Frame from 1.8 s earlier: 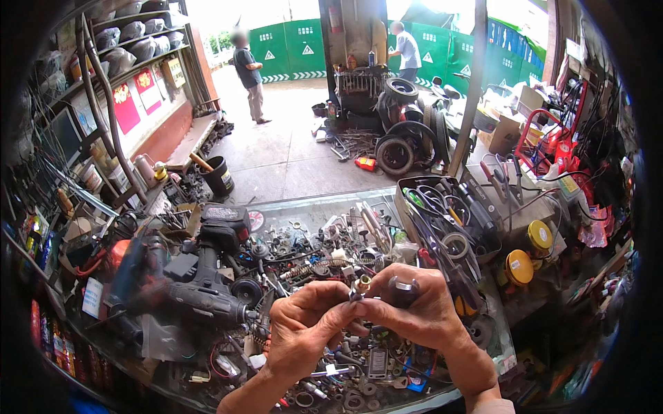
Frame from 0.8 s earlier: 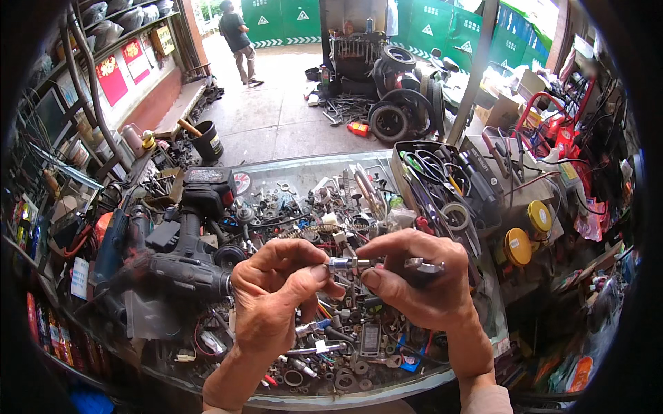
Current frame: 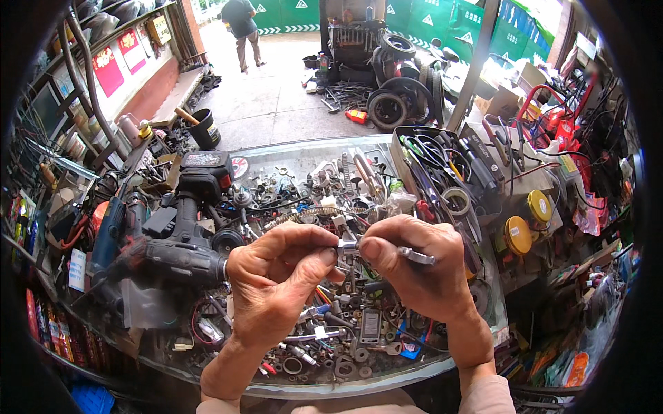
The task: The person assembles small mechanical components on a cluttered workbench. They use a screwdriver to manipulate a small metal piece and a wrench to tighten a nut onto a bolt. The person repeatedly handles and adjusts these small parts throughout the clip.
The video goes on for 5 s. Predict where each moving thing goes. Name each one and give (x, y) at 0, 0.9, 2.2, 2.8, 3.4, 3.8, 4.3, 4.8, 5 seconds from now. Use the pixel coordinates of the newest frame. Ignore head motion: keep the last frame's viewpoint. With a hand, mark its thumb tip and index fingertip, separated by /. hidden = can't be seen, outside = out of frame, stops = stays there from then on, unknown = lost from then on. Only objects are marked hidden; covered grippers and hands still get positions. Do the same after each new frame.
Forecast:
small silver open-end wrench: (416, 256) (409, 248) (433, 261) (441, 274) (443, 266) (439, 260) (426, 263) (438, 264) (435, 265)
small silver threaded metal fitting: (347, 244) (349, 252) (367, 263) (369, 267) (371, 258) (376, 255) (380, 250) stops
left hand: (330, 254)/(330, 237) (341, 262)/(341, 247) (353, 262)/(365, 282) (347, 258)/(359, 281) (352, 260)/(360, 255) (354, 270)/(361, 254) (366, 276)/(359, 255) (370, 273)/(365, 241) (361, 273)/(349, 230)
right hand: (361, 251)/(366, 238) (347, 261)/(361, 240) (361, 265)/(381, 251) (366, 274)/(384, 247) (383, 248)/(395, 246) (370, 259)/(389, 250) (369, 267)/(387, 252) (376, 260)/(390, 250) (373, 262)/(386, 251)

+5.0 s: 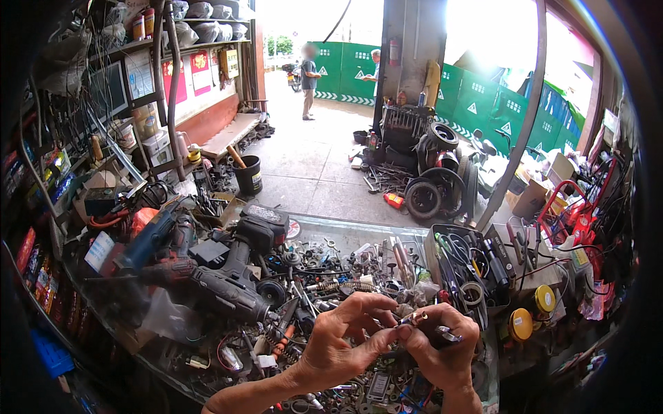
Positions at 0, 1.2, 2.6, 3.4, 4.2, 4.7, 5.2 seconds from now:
small silver threaded metal fitting: (409, 319) (408, 319) (391, 308) (396, 319) (399, 325) (410, 328) (406, 326)
left hand: (394, 334)/(392, 302) (396, 333)/(397, 312) (377, 312)/(372, 295) (383, 322)/(382, 314) (388, 334)/(390, 319) (392, 339)/(393, 317) (388, 321)/(389, 310)
right hand: (405, 328)/(415, 321) (407, 327)/(414, 318) (411, 317)/(420, 304) (409, 322)/(417, 312) (404, 330)/(415, 324) (396, 336)/(406, 327) (397, 334)/(407, 322)

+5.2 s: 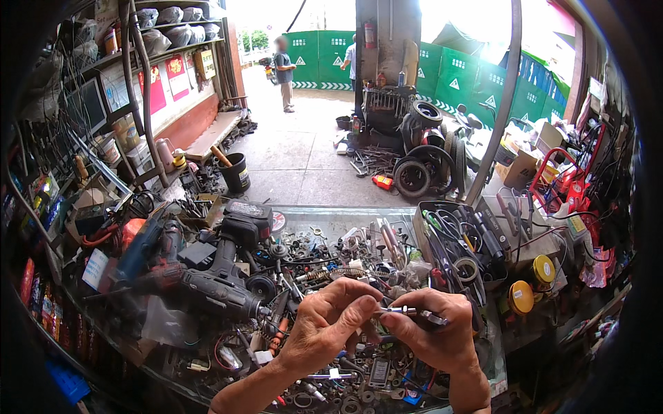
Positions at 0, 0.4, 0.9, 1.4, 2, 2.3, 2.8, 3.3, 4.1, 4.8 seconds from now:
small silver open-end wrench: (433, 318) (432, 323) (428, 327) (428, 328) (449, 313) (448, 290) (395, 309) (406, 308) (406, 308) hidden
small silver threaded metal fitting: (395, 310) (393, 314) (389, 317) (388, 316) (377, 298) (339, 262) (339, 258) (352, 272) (382, 307) (387, 306)
left hand: (374, 307)/(376, 296) (364, 302)/(375, 299) (369, 301)/(377, 292) (376, 306)/(382, 295) (359, 293)/(361, 292) (306, 268)/(326, 257) (308, 267)/(332, 256) (333, 276)/(348, 263) (366, 304)/(381, 299) (371, 314)/(381, 300)
right hand: (385, 320)/(395, 306) (383, 326)/(393, 309) (384, 329)/(393, 310) (383, 328)/(392, 308) (403, 304)/(407, 296) (405, 294)/(415, 290) (396, 316)/(398, 306) (377, 344)/(377, 345) (398, 314)/(397, 299) (390, 317)/(403, 312)

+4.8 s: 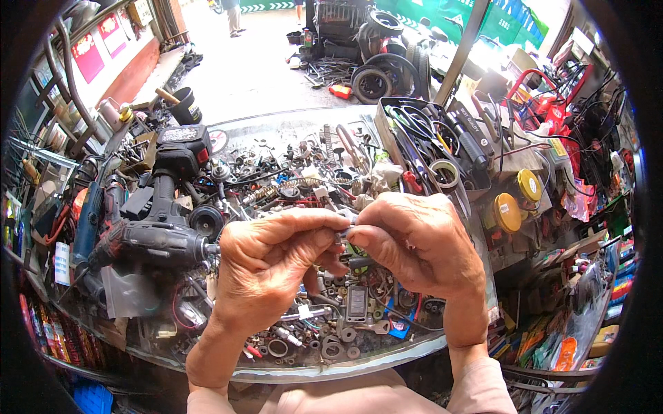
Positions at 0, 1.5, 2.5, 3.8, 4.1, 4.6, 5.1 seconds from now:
left hand: (328, 238)/(341, 218) (332, 240)/(327, 212) (348, 247)/(347, 221) (355, 250)/(355, 231) (337, 238)/(339, 226) (340, 239)/(341, 225) (334, 239)/(335, 219)
right hand: (355, 241)/(372, 232) (353, 241)/(356, 209) (363, 248)/(368, 217) (367, 233)/(372, 224) (372, 226)/(372, 198) (365, 221)/(372, 216) (352, 231)/(367, 219)

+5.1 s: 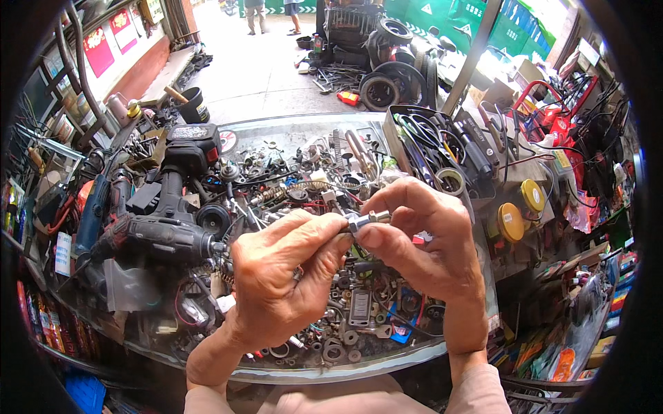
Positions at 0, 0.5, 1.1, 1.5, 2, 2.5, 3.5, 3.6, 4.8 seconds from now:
small silver threaded metal fitting: (364, 221) (367, 224) (365, 223) (358, 222) (359, 225) (364, 221) (449, 182) (447, 183) (345, 218)
left hand: (343, 240)/(345, 221) (350, 246)/(349, 226) (353, 242)/(353, 222) (347, 242)/(341, 216) (348, 248)/(349, 214) (344, 228)/(352, 208) (337, 297)/(348, 289) (334, 303)/(344, 294) (314, 220)/(312, 200)
right hand: (362, 233)/(376, 222) (364, 232)/(381, 224) (375, 236)/(377, 213) (368, 237)/(368, 211) (369, 238)/(368, 214) (376, 226)/(375, 204) (474, 149)/(430, 156) (475, 146)/(439, 160) (345, 251)/(351, 212)

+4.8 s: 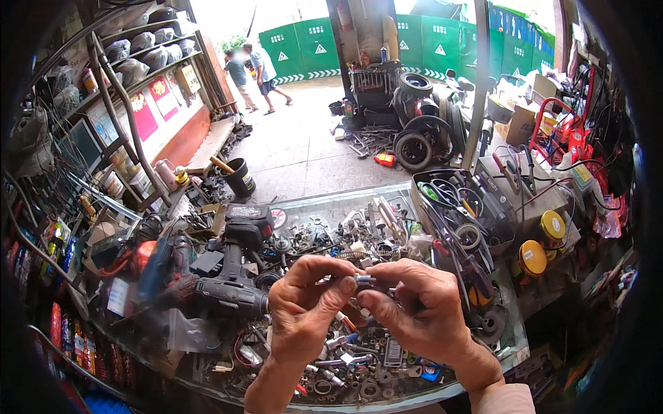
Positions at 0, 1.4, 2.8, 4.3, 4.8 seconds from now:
small silver threaded metal fitting: (364, 280) (379, 276) (380, 271) (384, 264) (393, 265)
thin metal bolt: hidden (366, 289) (363, 288) (373, 278) (378, 277)
left hand: (343, 283)/(342, 270) (371, 300)/(352, 263) (361, 284)/(353, 261) (364, 274)/(364, 262) (363, 268)/(378, 286)
right hand: (364, 301)/(368, 276) (378, 292)/(383, 273) (378, 287)/(381, 270) (388, 277)/(391, 262) (390, 276)/(390, 261)

